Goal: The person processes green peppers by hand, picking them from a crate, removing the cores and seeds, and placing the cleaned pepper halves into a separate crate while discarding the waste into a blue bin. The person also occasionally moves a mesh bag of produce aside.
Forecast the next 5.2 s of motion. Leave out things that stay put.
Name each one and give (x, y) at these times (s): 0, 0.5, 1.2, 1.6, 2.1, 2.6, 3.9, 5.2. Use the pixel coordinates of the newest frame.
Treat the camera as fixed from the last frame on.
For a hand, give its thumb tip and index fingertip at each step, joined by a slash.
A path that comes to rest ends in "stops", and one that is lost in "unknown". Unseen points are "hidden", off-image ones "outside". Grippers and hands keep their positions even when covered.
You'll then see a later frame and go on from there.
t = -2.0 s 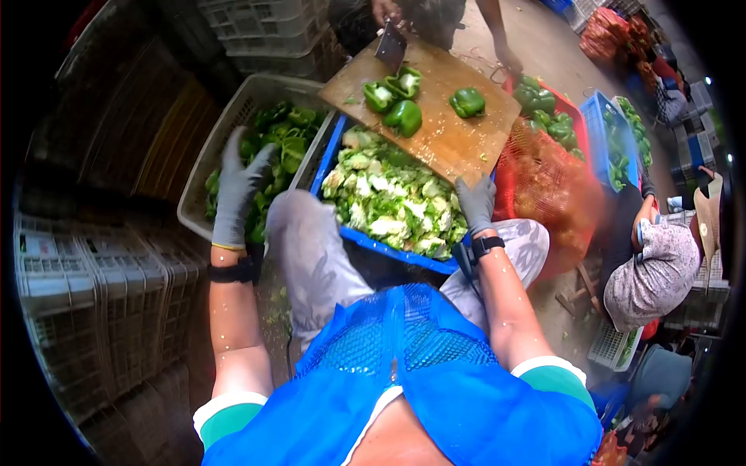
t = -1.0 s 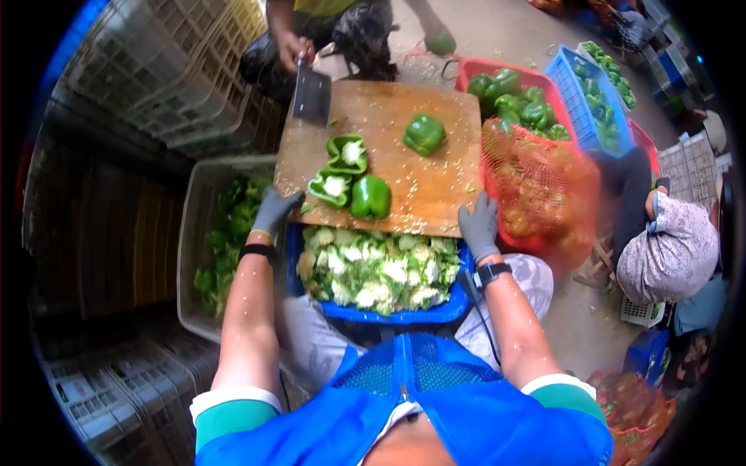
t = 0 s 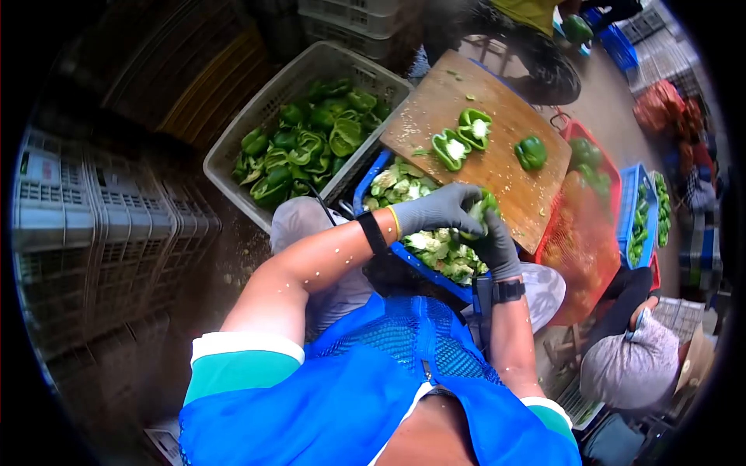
green pepper half: (480, 212) (483, 192) hidden hidden hidden hidden hidden hidden
green pepper half: (450, 148) (450, 148) (431, 170) (387, 112) hidden hidden hidden hidden
green pepper half: (474, 127) (474, 127) (474, 127) (474, 127) (466, 137) (379, 118) hidden hidden
green pepper half: hidden hidden hidden hidden hidden hidden (521, 152) (439, 171)
left hand: (476, 233)/(484, 208) (441, 202)/(433, 184) (441, 168)/(433, 164) (384, 109)/(385, 108) (433, 149)/(424, 142) (391, 111)/(381, 100) (462, 227)/(472, 196) (449, 182)/(446, 158)
right hand: (489, 209)/(468, 194) (478, 184)/(485, 178) (433, 186)/(436, 168) (471, 197)/(469, 195) (459, 140)/(469, 131) (497, 172)/(486, 167) (467, 189)/(458, 181) (432, 183)/(438, 164)

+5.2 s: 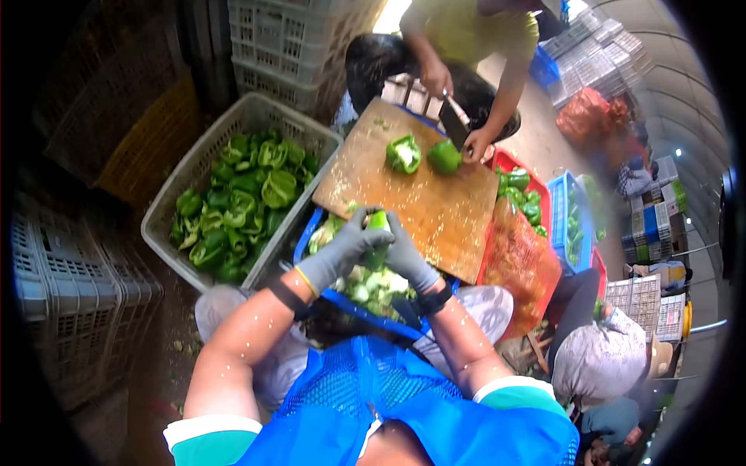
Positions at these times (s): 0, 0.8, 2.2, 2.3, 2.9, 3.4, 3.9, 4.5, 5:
green pepper half: (403, 154) (393, 157) (302, 175) hidden hidden hidden hidden hidden hidden
green pepper half: hidden (407, 189) (407, 189) (407, 189) (378, 231) hidden hidden hidden hidden
green pepper half: hidden (390, 155) (390, 155) (390, 155) (390, 155) (390, 155) (337, 182) (345, 213) hidden
green pepper half: hidden hidden hidden hidden hidden (441, 199) (441, 199) (441, 199) (410, 207)
left hand: (387, 237)/(381, 212) (350, 199)/(344, 183) (323, 187)/(302, 167) (317, 186)/(292, 157) (375, 229)/(374, 216) (304, 230)/(304, 192) (362, 197)/(346, 184) (343, 229)/(349, 209) (365, 225)/(364, 210)
right hand: (369, 239)/(374, 219) (389, 173)/(390, 154) (374, 252)/(386, 237) (391, 242)/(393, 224) (374, 237)/(372, 219) (403, 198)/(401, 185) (371, 187)/(372, 171) (416, 222)/(397, 218) (403, 206)/(412, 187)

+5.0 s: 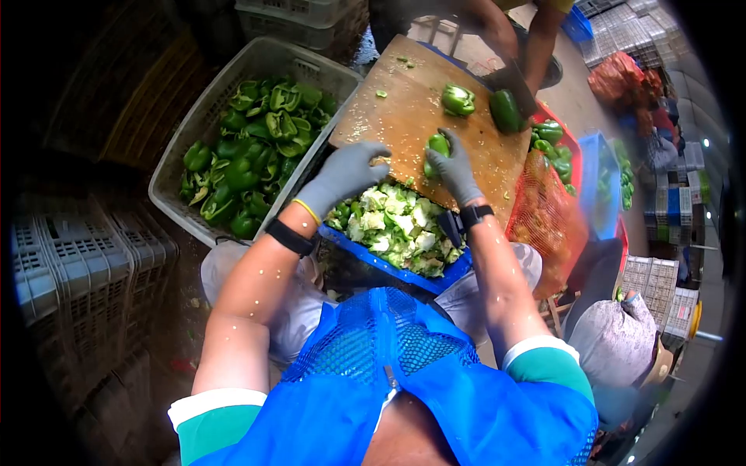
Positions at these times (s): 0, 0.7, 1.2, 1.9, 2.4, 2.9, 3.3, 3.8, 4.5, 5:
green pepper half: (458, 100) (458, 100) (395, 100) (307, 89) hidden hidden hidden hidden hidden hidden
green pepper half: hidden (482, 139) (482, 139) (482, 139) (423, 156) (357, 124) hidden hidden hidden hidden
green pepper half: hidden hidden hidden hidden hidden hidden (500, 140) (500, 140) (500, 140) (447, 173)
left hand: (387, 170)/(386, 154) (394, 210)/(393, 184) (381, 149)/(378, 146) (322, 97)/(291, 76) (393, 146)/(392, 159) (377, 140)/(356, 103) (367, 177)/(364, 142) (402, 236)/(413, 202) (440, 248)/(439, 225) (463, 184)/(439, 159)
right hand: (430, 150)/(440, 129) (440, 128)/(431, 126) (391, 118)/(398, 100) (410, 185)/(419, 170) (415, 164)/(420, 151) (407, 207)/(427, 203) (402, 245)/(407, 221) (424, 210)/(428, 205) (473, 188)/(475, 174) (445, 194)/(459, 171)

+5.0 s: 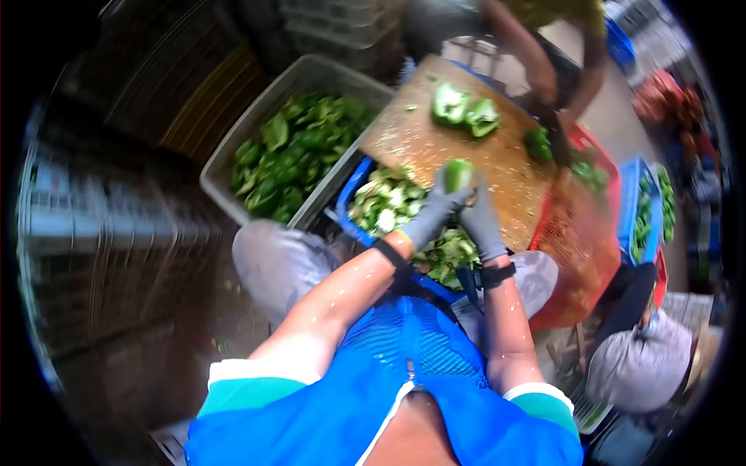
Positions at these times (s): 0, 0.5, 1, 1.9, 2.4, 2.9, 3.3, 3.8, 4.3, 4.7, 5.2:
green pepper half: (458, 176) (350, 126) hidden hidden hidden hidden hidden hidden hidden hidden hidden
green pepper half: (481, 116) (481, 116) (481, 116) (481, 116) (481, 116) (481, 116) (481, 116) (481, 116) (481, 116) (481, 116) (468, 134)
green pepper half: hidden hidden (481, 130) (430, 206) (350, 151) hidden hidden hidden hidden hidden hidden
green pepper half: hidden hidden (465, 152) (465, 152) (465, 152) (406, 191) (338, 153) hidden hidden hidden hidden
green pepper half: hidden hidden hidden hidden hidden hidden hidden hidden (454, 122) (406, 209) hidden
left hand: (472, 187)/(454, 166) (349, 150)/(345, 103) (373, 235)/(396, 220) (440, 212)/(440, 195) (318, 153)/(359, 136) (422, 181)/(419, 175) (345, 158)/(350, 146) (345, 145)/(347, 135) (412, 170)/(412, 156) (409, 197)/(415, 185) (337, 151)/(357, 138)
right hand: (461, 199)/(476, 179) (473, 208)/(479, 185) (455, 142)/(469, 128) (430, 210)/(435, 187) (461, 192)/(454, 184) (414, 199)/(426, 184) (458, 179)/(450, 179) (471, 103)/(478, 83) (459, 127)/(463, 101) (417, 201)/(412, 175) (455, 143)/(464, 126)

